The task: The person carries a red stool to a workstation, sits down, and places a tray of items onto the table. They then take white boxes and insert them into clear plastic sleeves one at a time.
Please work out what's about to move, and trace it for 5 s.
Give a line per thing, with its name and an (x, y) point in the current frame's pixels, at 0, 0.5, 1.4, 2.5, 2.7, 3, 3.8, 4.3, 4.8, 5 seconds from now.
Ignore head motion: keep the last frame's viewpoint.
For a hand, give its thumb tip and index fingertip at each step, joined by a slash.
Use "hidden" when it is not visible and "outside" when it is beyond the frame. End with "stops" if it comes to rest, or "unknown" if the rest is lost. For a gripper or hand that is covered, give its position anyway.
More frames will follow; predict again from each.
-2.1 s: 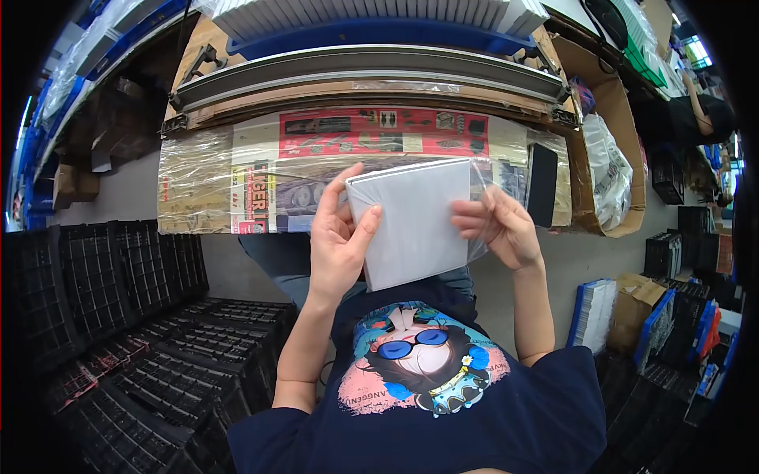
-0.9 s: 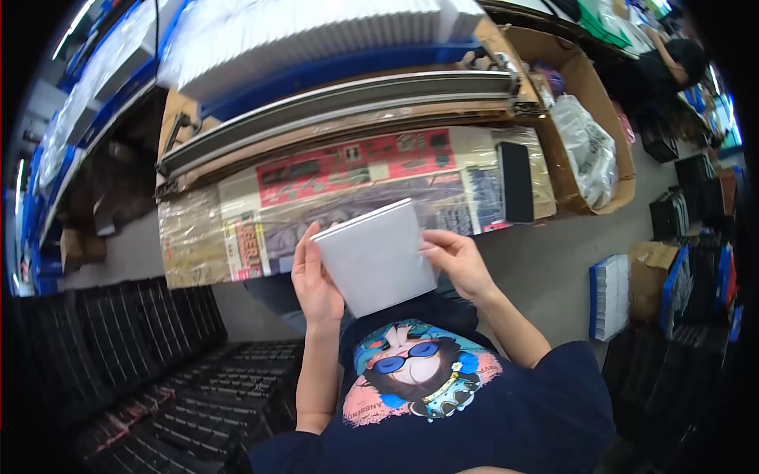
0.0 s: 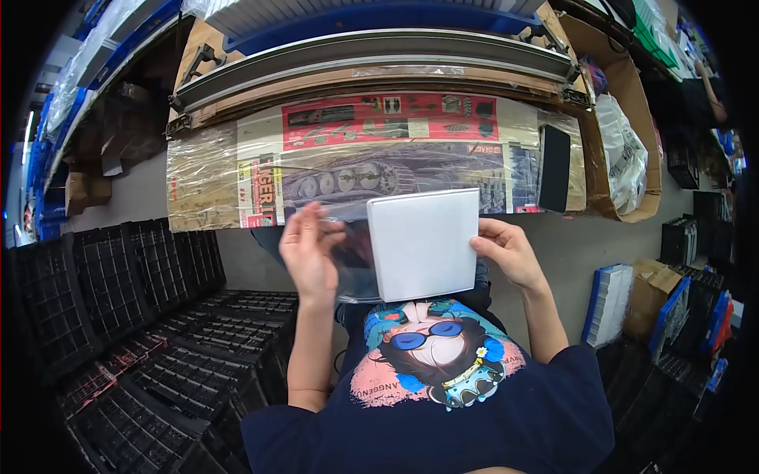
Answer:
white square box: (425, 244) (429, 219) (441, 215) (423, 208) (418, 209) (414, 207) (470, 203) (443, 225) (452, 240) (452, 241)
clear plastic sleeve: (377, 250) (370, 222) (370, 221) (340, 219) (339, 215) (330, 210) (338, 211) (336, 205) (348, 198) (351, 201)
left hand: (305, 211)/(316, 204) (366, 175)/(354, 144) (403, 165)/(403, 159) (372, 204)/(356, 185) (377, 206)/(373, 199) (357, 201)/(365, 196) (379, 209)/(371, 198) (385, 195)/(381, 196) (412, 201)/(411, 187) (415, 201)/(415, 184)
right hand: (474, 242)/(463, 225) (476, 219)/(466, 204) (488, 220)/(477, 202) (469, 218)/(460, 204) (459, 219)/(451, 205) (459, 220)/(450, 206) (512, 222)/(506, 207) (482, 246)/(479, 224) (479, 259)/(476, 243) (477, 264)/(472, 248)

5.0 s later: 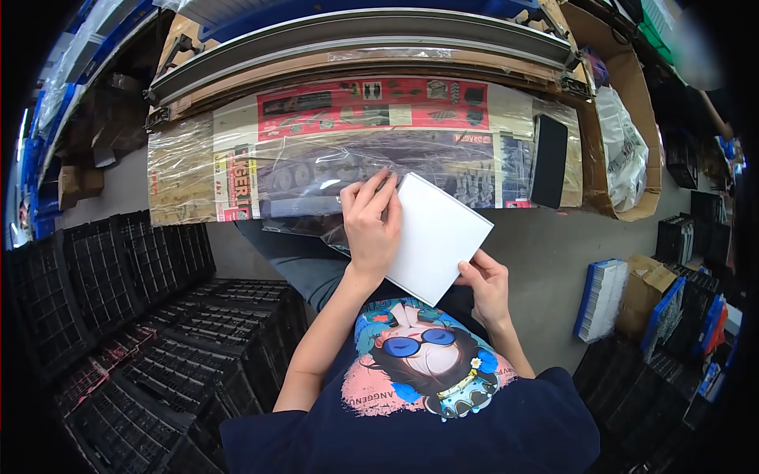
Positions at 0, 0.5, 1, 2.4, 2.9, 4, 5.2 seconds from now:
white square box: (434, 237) (431, 240) (417, 247) (419, 276) (417, 279) (414, 276) (446, 269)
clear plastic sleeve: (325, 194) (328, 183) (323, 185) (434, 171) (420, 186) (425, 183) (453, 182)
left hand: (393, 195)/(394, 176) (401, 198)/(402, 178) (399, 186)/(397, 176) (372, 250)/(369, 223) (363, 247)/(366, 230) (365, 246)/(364, 224) (390, 234)/(390, 223)
right hand: (461, 263)/(457, 245) (453, 265)/(445, 250) (438, 278)/(431, 265) (478, 239)/(465, 225) (477, 252)/(469, 234) (469, 231)/(479, 219) (503, 227)/(505, 228)

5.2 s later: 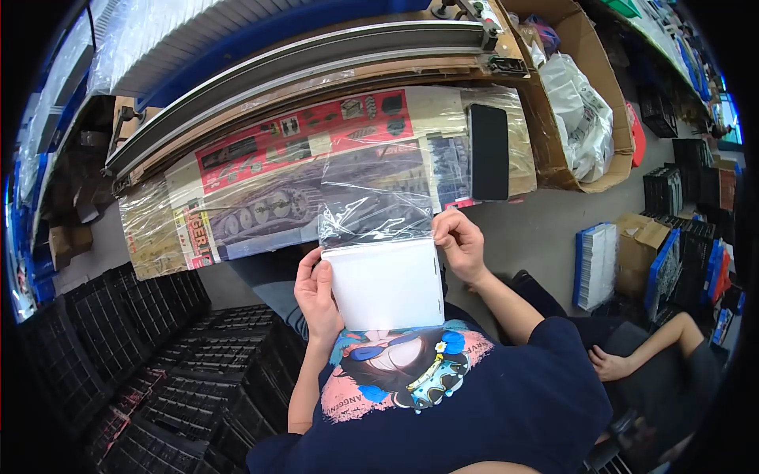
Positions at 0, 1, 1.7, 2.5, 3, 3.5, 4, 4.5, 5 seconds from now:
white square box: (384, 286) (420, 265) (434, 250) (411, 207) (391, 198) (322, 150) (325, 183) (344, 190) (330, 202)
clear plastic sleeve: (375, 201) (411, 179) (417, 170) (402, 189) (390, 195) (316, 135) (319, 170) (338, 173) (325, 183)
left hand: (324, 262)/(325, 250) (359, 245)/(358, 235) (384, 263)/(372, 240) (375, 270)/(358, 249) (299, 238)/(300, 243) (269, 177)/(252, 147) (279, 173)/(274, 171) (295, 182)/(290, 174) (277, 167)/(282, 146)
right hand: (434, 237)/(437, 237) (469, 225)/(466, 231) (476, 269)/(482, 218) (462, 236)/(471, 197) (480, 152)/(483, 148) (386, 74)/(378, 77) (357, 153)/(347, 143) (392, 96)/(378, 95) (373, 109)/(357, 107)

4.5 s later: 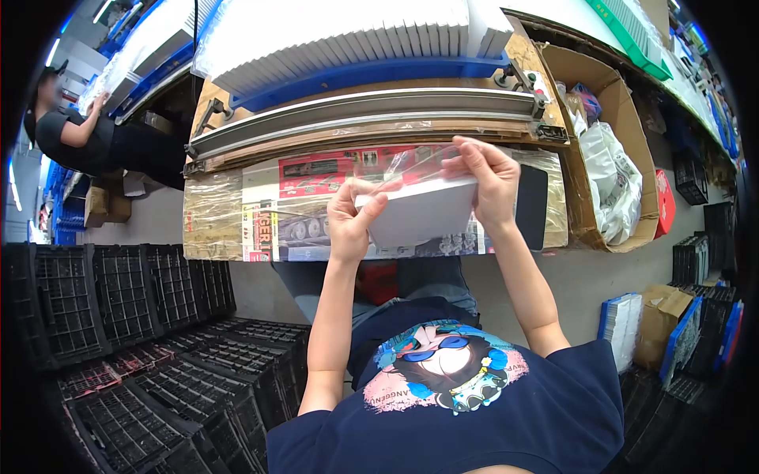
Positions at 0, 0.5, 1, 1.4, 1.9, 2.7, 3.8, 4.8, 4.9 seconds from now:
white square box: (420, 211) (402, 222) (401, 211) (390, 175) (389, 174) (415, 173) (382, 205) outside (473, 5)
clear plastic sleeve: (417, 197) (401, 206) (399, 195) (390, 167) (389, 168) (415, 171) (382, 205) outside (473, 5)
left hand: (383, 197)/(379, 191) (365, 185)/(370, 170) (346, 158)/(353, 152) (354, 145)/(364, 149) (356, 143)/(365, 144) (383, 141)/(391, 147) (342, 208)/(344, 204) (451, 40)/(450, 6) (443, 42)/(445, 11)
right hand: (466, 146)/(455, 144) (449, 154)/(434, 152) (426, 185)/(424, 175) (416, 147)/(413, 145) (418, 145)/(415, 153) (445, 149)/(439, 153) (554, 148)/(549, 148) outside outside

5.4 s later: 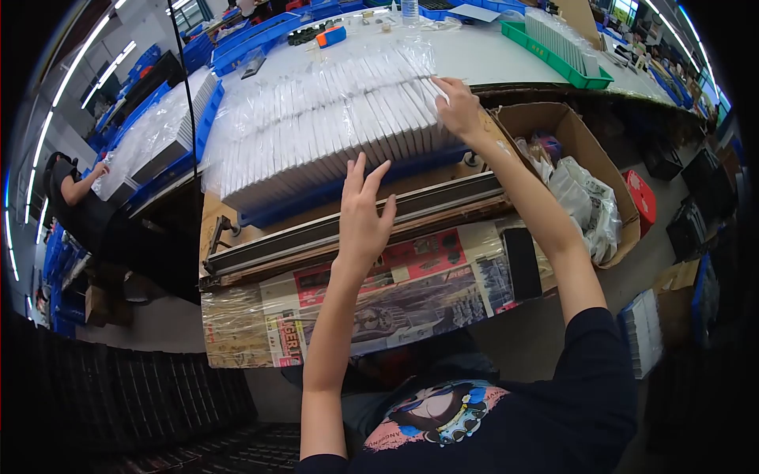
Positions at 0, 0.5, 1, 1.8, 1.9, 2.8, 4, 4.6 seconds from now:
white box in clear sleeve: (444, 109) (429, 97) (392, 264) (404, 287) (405, 284) (402, 268) (414, 268) (415, 282)
left hand: (391, 196)/(385, 163) (370, 221)/(356, 188) (367, 257)/(369, 244) (372, 260)/(377, 260) (373, 254)/(380, 255) (367, 253)/(368, 249) (383, 263)/(381, 253) (383, 271)/(381, 263)
right hand: (433, 97)/(435, 88) (465, 91)/(450, 89) (432, 199)/(412, 229) (420, 257)/(415, 257) (422, 253)/(417, 256) (423, 235)/(418, 239) (440, 252)/(437, 243) (439, 274)/(425, 256)

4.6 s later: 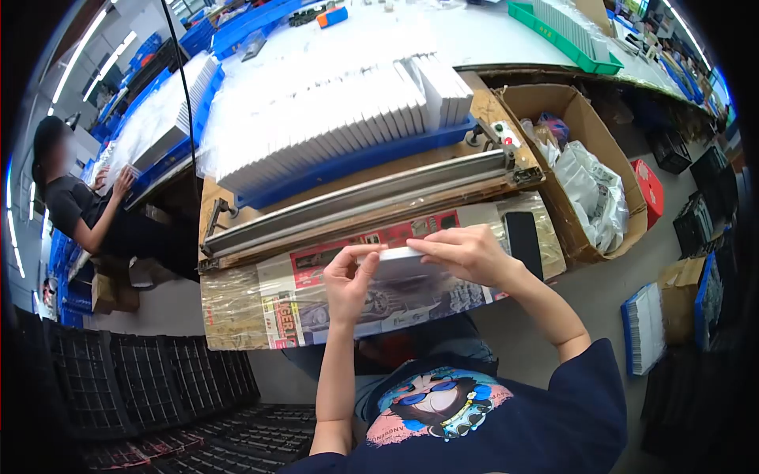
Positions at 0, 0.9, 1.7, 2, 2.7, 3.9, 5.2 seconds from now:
white box in clear sleeve: (406, 265) (427, 90) hidden hidden hidden hidden hidden
white box in clear sleeve: hidden hidden (414, 83) (383, 261) (391, 277) (394, 252) (387, 285)
left hand: (373, 254)/(372, 245) (360, 296)/(362, 282) (347, 283)/(341, 262) (359, 267)/(350, 232) (361, 256)/(363, 258) (357, 235)/(363, 233) (356, 291)/(351, 286)
right hand: (432, 258)/(417, 239) (419, 81)/(420, 78) (471, 104)/(447, 96) (441, 200)/(418, 217) (433, 214)/(415, 225) (417, 220)/(412, 221) (418, 264)/(415, 262)

